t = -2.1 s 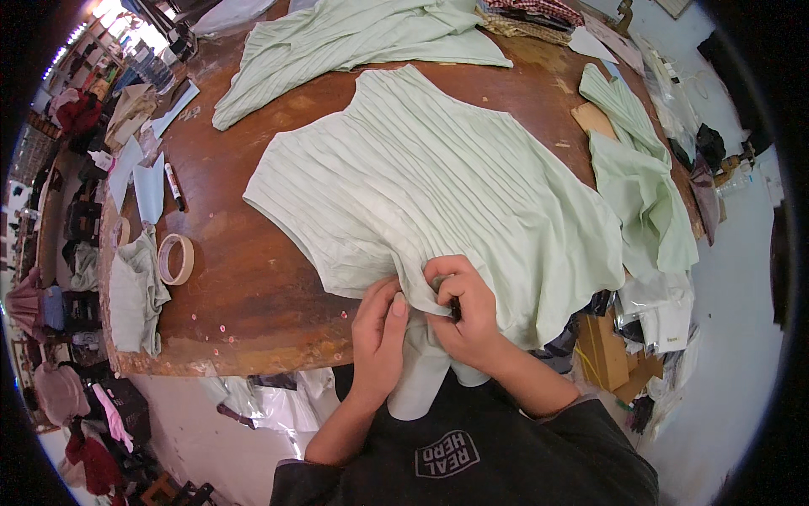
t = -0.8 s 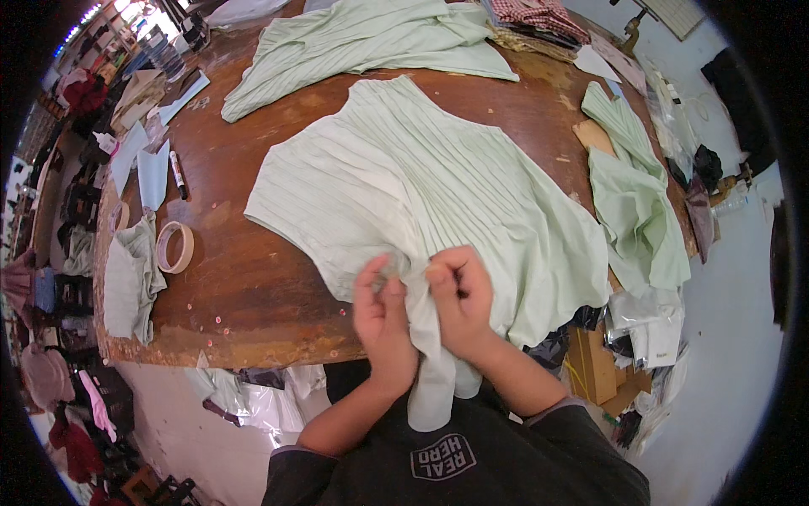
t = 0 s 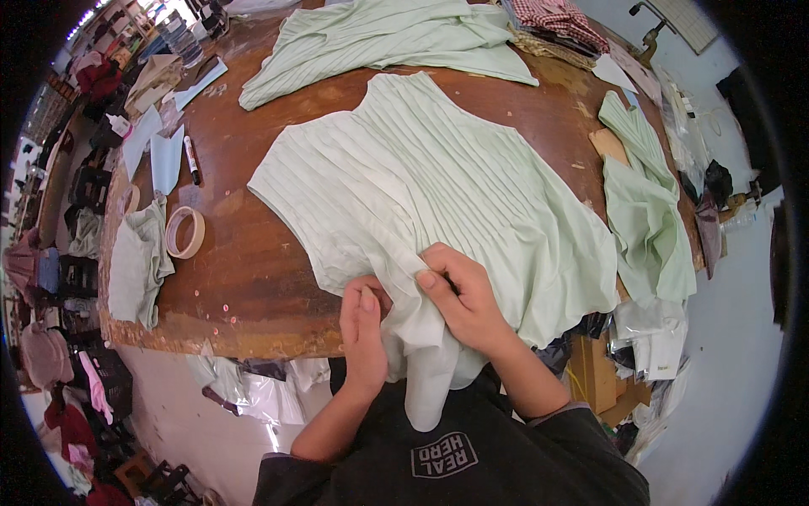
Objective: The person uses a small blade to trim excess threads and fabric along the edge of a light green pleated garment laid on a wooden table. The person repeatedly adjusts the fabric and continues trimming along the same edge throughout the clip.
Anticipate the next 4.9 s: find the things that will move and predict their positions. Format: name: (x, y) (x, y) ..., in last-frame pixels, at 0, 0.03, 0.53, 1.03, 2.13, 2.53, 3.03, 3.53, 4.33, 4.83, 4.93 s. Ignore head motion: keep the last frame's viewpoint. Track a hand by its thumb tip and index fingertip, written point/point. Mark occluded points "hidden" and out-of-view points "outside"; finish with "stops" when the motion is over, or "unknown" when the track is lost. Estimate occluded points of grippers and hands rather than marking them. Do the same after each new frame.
small black and yellow thread snips: hidden hidden hidden (467, 279) (466, 285) (474, 280) (467, 316) (502, 305) (455, 316) stops
left hand: (377, 290)/(385, 281) (376, 289)/(389, 284) (400, 278)/(415, 275) (382, 284)/(387, 287) (400, 278)/(402, 278) (389, 280)/(386, 284) (397, 282)/(385, 287) (398, 279)/(385, 287) (405, 284)/(405, 261) (406, 285)/(406, 273) (407, 284)/(406, 274)
right hand: (420, 274)/(423, 283) (419, 278)/(422, 284) (419, 278)/(426, 279) (433, 273)/(435, 267) (430, 280)/(439, 270) (443, 276)/(452, 259) (439, 299)/(435, 275) (457, 295)/(460, 278) (429, 317)/(432, 286) (433, 307)/(429, 287) (437, 307)/(433, 291)

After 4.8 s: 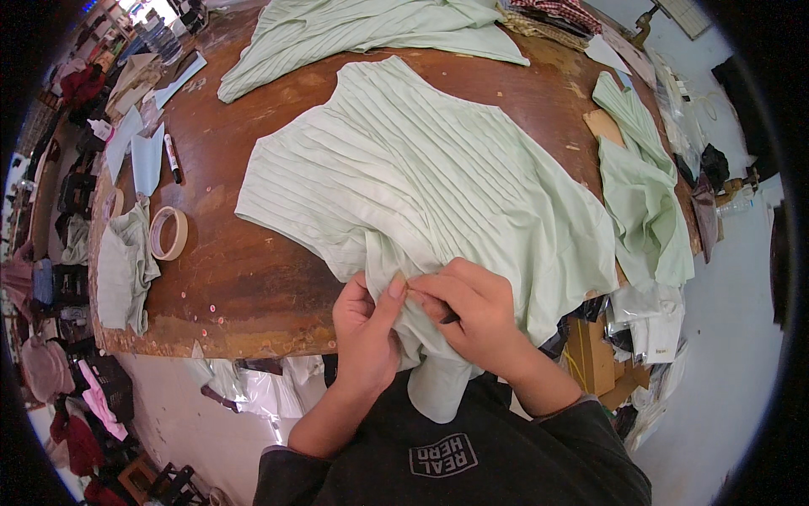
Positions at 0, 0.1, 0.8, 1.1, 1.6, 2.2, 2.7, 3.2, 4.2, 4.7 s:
small black and yellow thread snips: (449, 315) (448, 313) (453, 301) (447, 296) (445, 297) (473, 313) (456, 338) (457, 335) (480, 312) (474, 292)
left hand: (394, 281)/(393, 268) (395, 280)/(394, 269) (391, 284)/(389, 259) (398, 283)/(395, 270) (401, 283)/(398, 270) (400, 283)/(397, 270) (406, 285)/(402, 284) (407, 286)/(402, 285) (410, 283)/(410, 284) (404, 289)/(405, 283)
right hand: (423, 303)/(418, 283) (428, 302)/(423, 287) (434, 312)/(442, 279) (432, 309)/(434, 283) (432, 307)/(433, 285) (446, 333)/(443, 298) (445, 326)/(425, 324) (448, 309)/(429, 319) (448, 310)/(451, 294) (460, 307)/(470, 274)

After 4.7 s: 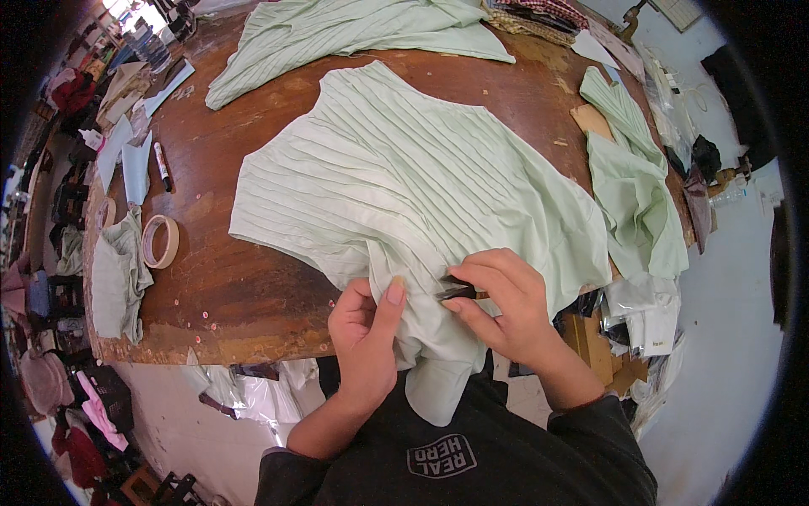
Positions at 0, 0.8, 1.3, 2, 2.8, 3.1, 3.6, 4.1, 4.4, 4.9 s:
small black and yellow thread snips: (463, 291) (446, 299) (454, 300) (449, 343) (474, 315) (446, 325) (473, 291) (446, 294) (444, 294) (475, 336)
left hand: (393, 289)/(394, 283) (394, 292)/(396, 287) (394, 294)/(397, 281) (403, 281)/(394, 258) (404, 281)/(394, 268) (406, 282)/(398, 270) (400, 281)/(393, 267) (400, 284)/(390, 271) stops
right hand: (449, 306)/(458, 273) (441, 308)/(445, 284) (440, 311)/(449, 279) (420, 359)/(421, 307) (438, 306)/(441, 282) (436, 308)/(430, 289) (449, 305)/(462, 270) (445, 305)/(446, 281) (442, 304)/(445, 283) (460, 333)/(447, 319)

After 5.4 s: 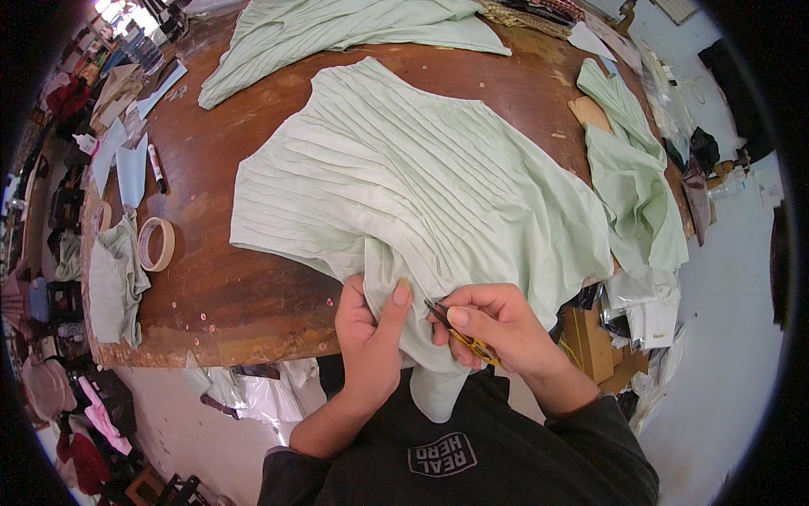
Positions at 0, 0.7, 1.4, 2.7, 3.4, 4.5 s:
small black and yellow thread snips: (464, 335) (460, 331) (454, 326) (486, 307) (460, 339) (485, 297)
left hand: (402, 284)/(390, 279) (403, 289)/(392, 275) (404, 292)/(393, 286) (398, 286)/(387, 257) (404, 287)/(395, 260) (403, 288)/(393, 261)
right hand: (452, 311)/(436, 325) (445, 310)/(440, 325) (446, 316)/(438, 322) (445, 309)/(449, 284) (448, 319)/(440, 296) (451, 301)/(463, 274)

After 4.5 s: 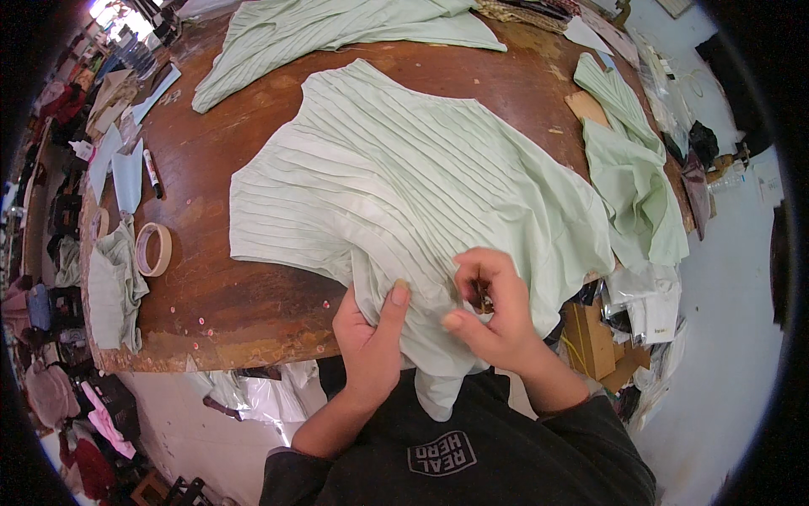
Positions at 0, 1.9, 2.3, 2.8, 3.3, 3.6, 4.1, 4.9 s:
small black and yellow thread snips: (482, 297) (478, 310) (473, 281) (457, 296) (453, 294) (472, 299) (434, 354) (453, 332)
left hand: (399, 289)/(388, 261) (408, 293)/(406, 273) (407, 286)/(405, 268) (408, 286)/(405, 268) (406, 289)/(403, 264) (401, 290)/(391, 260) (402, 289)/(397, 258) (407, 286)/(390, 259)
right hand: (447, 302)/(459, 274) (449, 308)/(447, 290) (461, 302)/(465, 260) (466, 303)/(464, 279) (459, 301)/(457, 281) (445, 322)/(446, 286) (433, 346)/(411, 320) (440, 306)/(438, 300)

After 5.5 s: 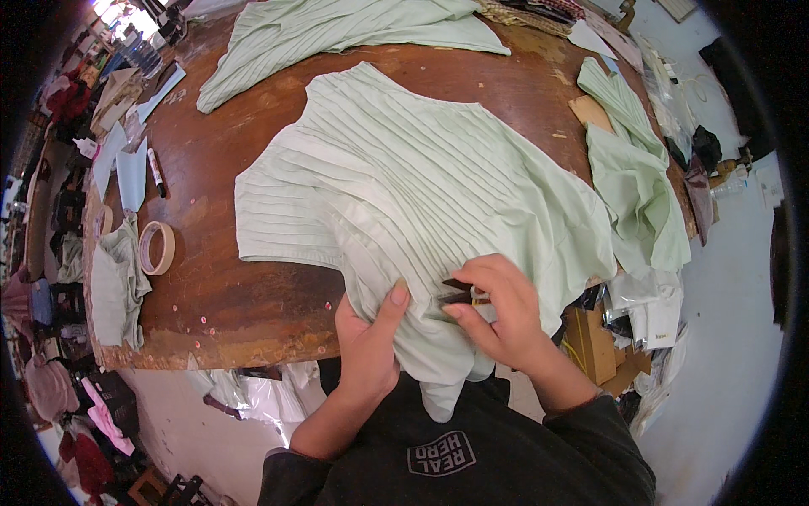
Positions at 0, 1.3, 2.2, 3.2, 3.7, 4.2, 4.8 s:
small black and yellow thread snips: (463, 292) (445, 305) (436, 309) (496, 307) (498, 315) (442, 360) (471, 318)
left hand: (402, 285)/(388, 258) (402, 295)/(382, 259) (405, 296)/(391, 263) (415, 293)/(403, 271) (412, 298)/(390, 263) (418, 292)/(408, 264) (410, 292)/(400, 266)
right hand: (446, 310)/(456, 277) (442, 318)/(445, 293) (440, 316)/(442, 298) (462, 297)/(467, 291) (462, 304)/(460, 282) (436, 346)/(426, 331) (445, 302)/(444, 287)

